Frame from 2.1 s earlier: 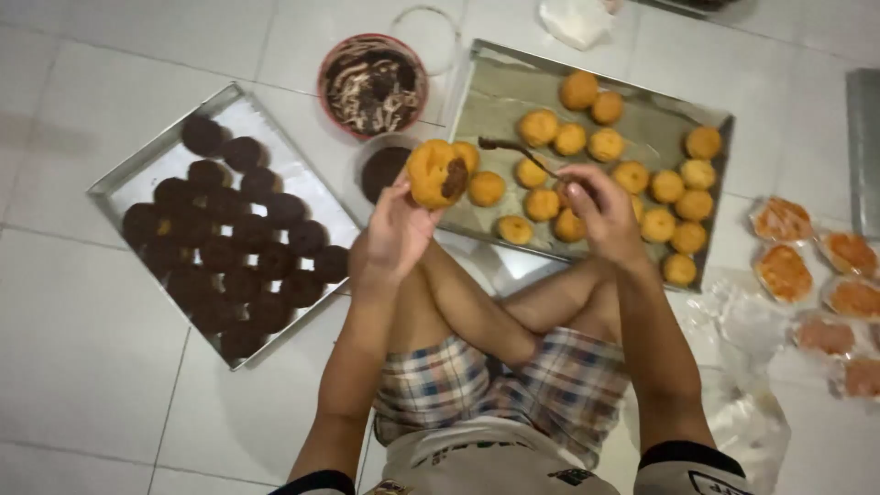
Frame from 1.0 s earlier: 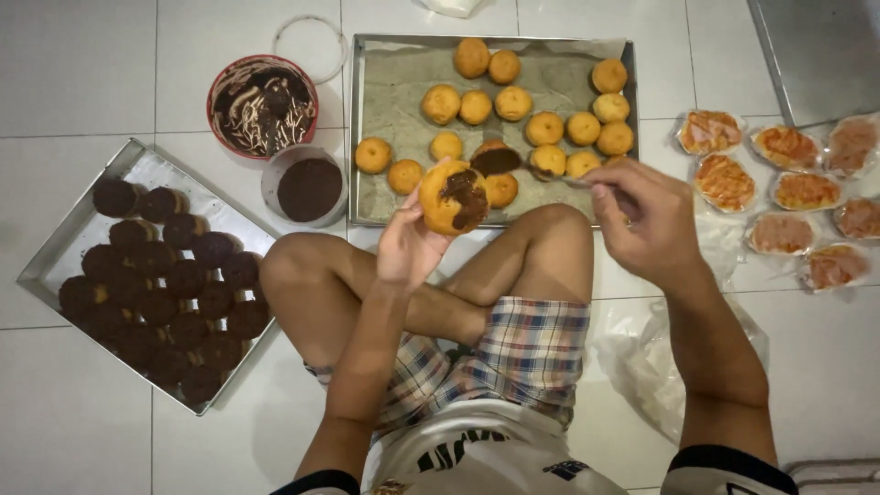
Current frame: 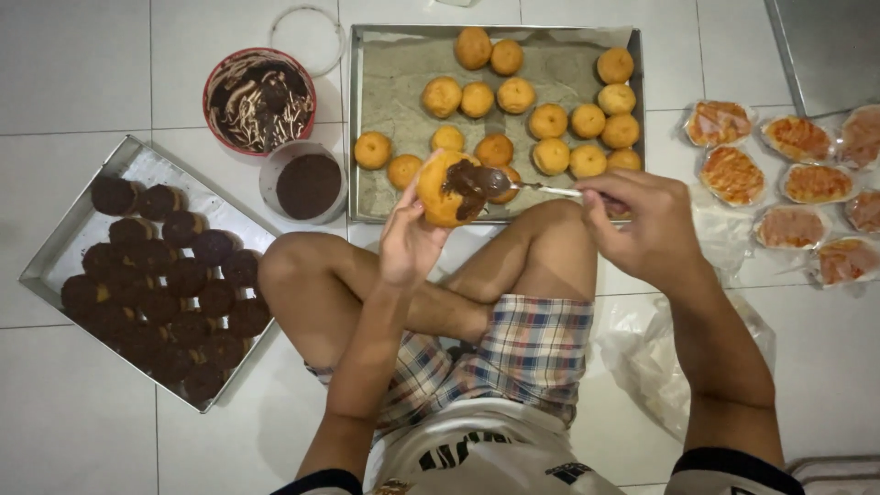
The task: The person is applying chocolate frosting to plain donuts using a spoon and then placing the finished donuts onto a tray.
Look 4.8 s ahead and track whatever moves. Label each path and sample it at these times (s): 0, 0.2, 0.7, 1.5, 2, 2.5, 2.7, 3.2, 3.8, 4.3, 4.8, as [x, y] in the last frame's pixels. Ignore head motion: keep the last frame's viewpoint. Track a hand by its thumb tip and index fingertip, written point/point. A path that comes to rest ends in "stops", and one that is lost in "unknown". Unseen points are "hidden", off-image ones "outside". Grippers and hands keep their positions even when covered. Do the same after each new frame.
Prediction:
metal spoon: [529, 187] [524, 181] [510, 192] [514, 187] [518, 196] [510, 178] [519, 166] [537, 181] [538, 195] [521, 175] [519, 183]
left hand: [425, 200]/[431, 154] [436, 203]/[443, 153] [432, 201]/[438, 153] [435, 199]/[439, 152] [438, 198]/[444, 151] [432, 198]/[438, 152] [428, 196]/[433, 149] [420, 195]/[428, 152] [420, 195]/[433, 146] [443, 201]/[450, 152] [440, 194]/[444, 148]
right hand: [585, 190]/[568, 190] [575, 191]/[562, 188] [557, 201]/[548, 198] [564, 197]/[558, 194] [564, 198]/[555, 197] [557, 186]/[545, 184] [567, 175]/[557, 172] [581, 186]/[568, 188] [582, 193]/[568, 192] [568, 183]/[560, 183] [574, 189]/[562, 188]

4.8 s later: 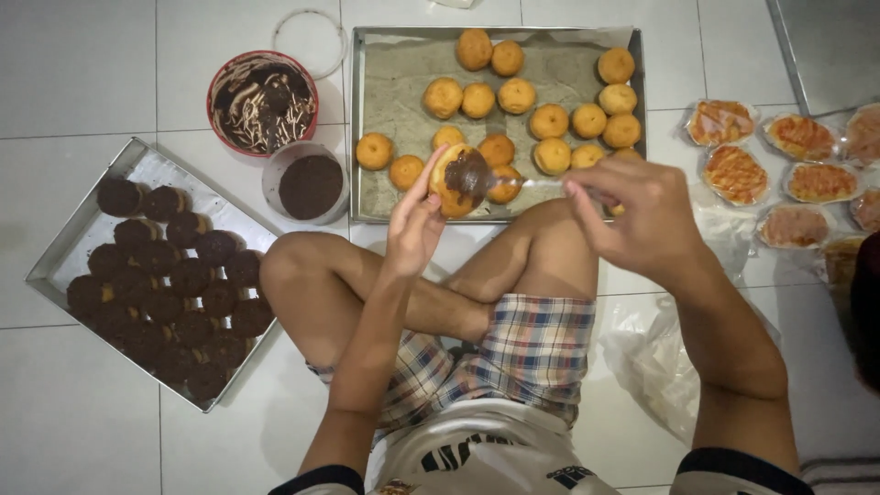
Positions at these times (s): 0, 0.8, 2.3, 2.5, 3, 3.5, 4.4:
round donut: [459, 180] [487, 188] [449, 173] [452, 179] [462, 178] [463, 177] [465, 169]
metal spoon: [517, 182] [547, 184] [538, 171] [543, 178] [534, 194] [530, 201] [535, 193]
left hand: [438, 193]/[443, 147] [464, 201]/[473, 152] [428, 198]/[434, 149] [431, 207]/[435, 151] [443, 205]/[431, 142] [430, 191]/[431, 143] [431, 182]/[437, 136]
right hand: [571, 187]/[559, 186] [600, 194]/[589, 194] [582, 181]/[576, 178] [580, 192]/[578, 188] [573, 201]/[566, 198] [573, 206]/[568, 204] [584, 199]/[580, 197]

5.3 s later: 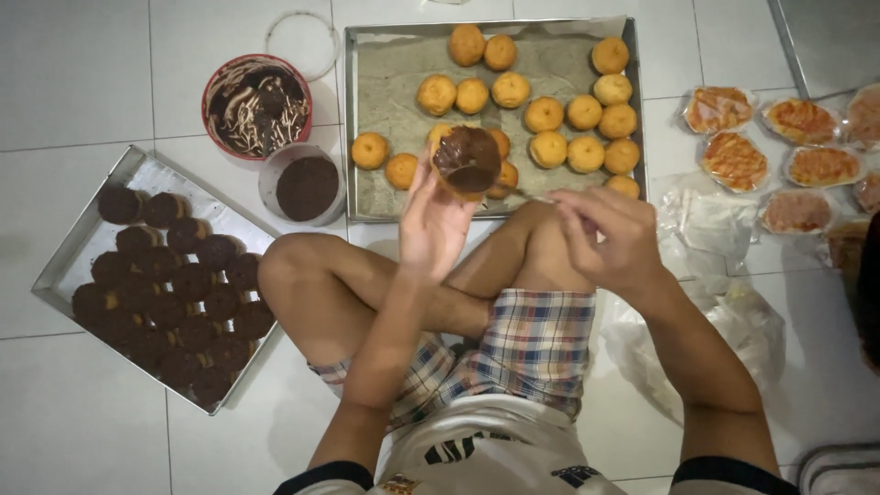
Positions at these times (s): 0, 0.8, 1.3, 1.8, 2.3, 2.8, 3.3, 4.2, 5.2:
round donut: [466, 162] [464, 164] [460, 161] [456, 159] [458, 165] [472, 164] [445, 155] [463, 174] [462, 180]
metal spoon: [517, 193] [520, 192] [538, 173] [531, 180] [529, 188] [521, 199] [536, 188] [523, 171] [529, 174]
left hand: [432, 174]/[438, 136] [430, 177]/[432, 135] [424, 176]/[428, 135] [423, 174]/[432, 141] [424, 176]/[442, 149] [436, 180]/[446, 145] [416, 172]/[417, 132] [438, 189]/[438, 146] [433, 197]/[438, 151]
right hand: [559, 204]/[548, 197] [567, 198]/[555, 196] [581, 185]/[597, 187] [572, 190]/[572, 190] [572, 195]/[566, 194] [565, 205]/[554, 202] [580, 197]/[576, 194] [572, 178]/[566, 177] [577, 183]/[576, 183]

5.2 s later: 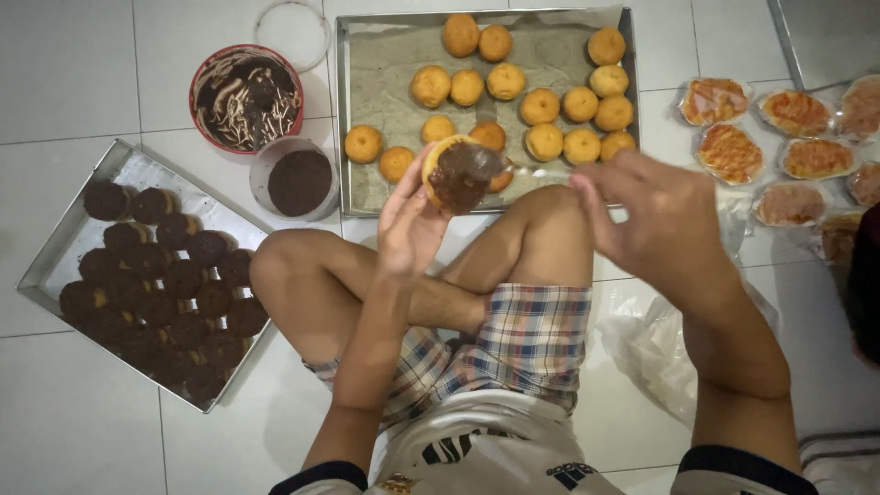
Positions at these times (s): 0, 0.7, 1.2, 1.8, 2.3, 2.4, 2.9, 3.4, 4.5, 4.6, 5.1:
round donut: [457, 175] [436, 157] [438, 157] [437, 159] [448, 161] [445, 158] [434, 159] [435, 166] [460, 162] [463, 165] [474, 169]
metal spoon: [525, 169] [502, 196] [508, 178] [500, 174] [498, 170] [497, 182] [500, 186] [523, 178] [536, 186] [544, 182] [533, 192]
left hand: [427, 193]/[432, 146] [404, 189]/[409, 153] [409, 183]/[412, 144] [415, 184]/[403, 134] [430, 184]/[419, 136] [426, 183]/[415, 134] [410, 184]/[397, 134] [405, 190]/[407, 146] [428, 187]/[432, 140] [432, 192]/[434, 144] [451, 189]/[453, 137]
right hand: [573, 178]/[573, 177] [547, 201]/[544, 197] [555, 187]/[553, 185] [549, 176]/[546, 175] [551, 170]/[549, 174] [549, 181]/[548, 183] [552, 188]/[547, 187] [573, 185]/[569, 187] [581, 194]/[580, 201] [583, 190]/[584, 197] [589, 191]/[586, 199]

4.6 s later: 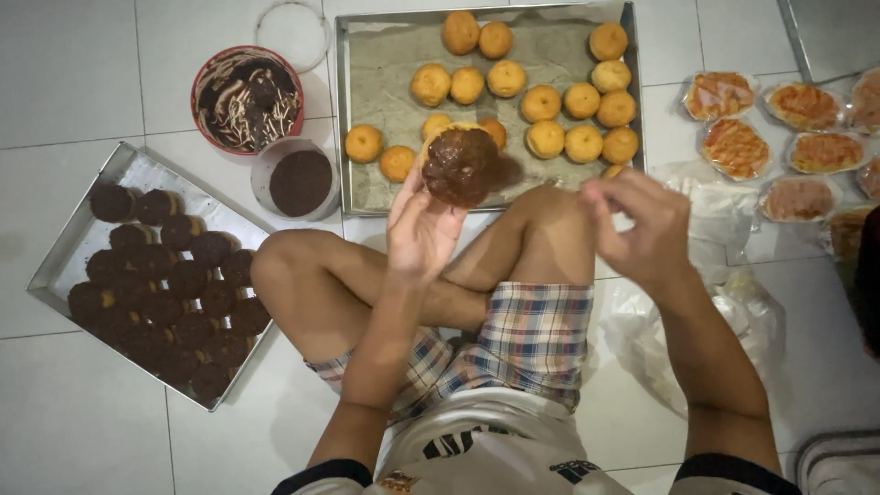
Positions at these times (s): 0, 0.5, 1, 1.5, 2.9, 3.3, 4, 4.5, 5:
round donut: [461, 165] [471, 169] [468, 177] [460, 179] [230, 225] [223, 209] [291, 148] [309, 192] [307, 190]
metal spoon: [542, 182] [530, 192] [537, 166] [543, 164] [310, 109] hidden hidden hidden hidden
left hand: [430, 193]/[432, 144] [448, 190]/[449, 137] [445, 196]/[449, 144] [433, 200]/[439, 145] [233, 260]/[201, 221] [232, 242]/[192, 204] [233, 214]/[205, 200] [289, 205]/[277, 196] [282, 203]/[273, 195]
right hand: [582, 189]/[582, 196] [586, 190]/[583, 199] [598, 173]/[585, 181] [605, 169]/[602, 179] [334, 111]/[322, 101] [290, 163]/[268, 131] [303, 157]/[290, 130] [316, 208]/[299, 184] [315, 204]/[302, 182]

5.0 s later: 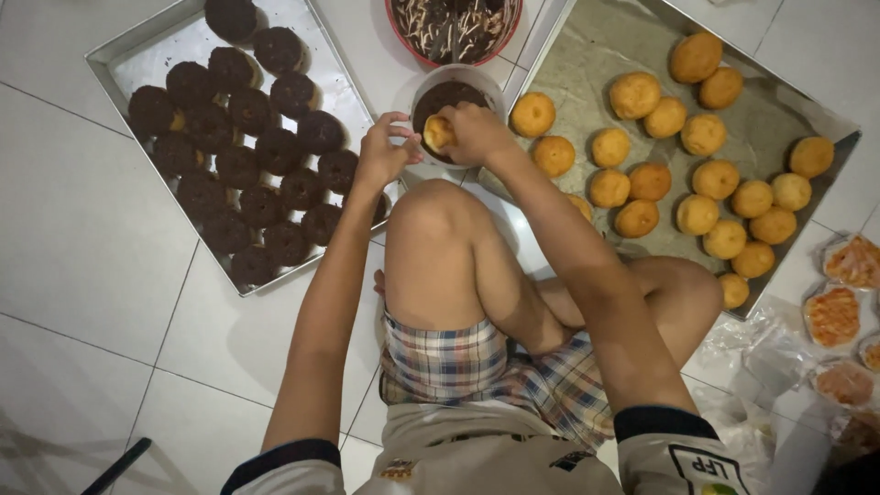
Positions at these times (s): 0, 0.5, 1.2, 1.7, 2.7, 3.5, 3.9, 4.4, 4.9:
round donut: [440, 132] [475, 109] [447, 123] [436, 123] [462, 108] [436, 106] [355, 107] [138, 72] [164, 45]
left hand: [417, 137]/[408, 120] [415, 136]/[408, 121] [414, 137]/[409, 121] [415, 137]/[407, 122] [413, 137]/[406, 121] [433, 151]/[402, 88] [374, 145]/[327, 98] [166, 92]/[119, 79] [183, 63]/[170, 61]
right hand: [441, 151]/[439, 119] [498, 127]/[475, 84] [452, 135]/[450, 107] [444, 131]/[434, 105] [479, 137]/[466, 80] [452, 138]/[436, 86] [381, 146]/[370, 94] [442, 129]/[436, 96] [97, 52]/[93, 19]

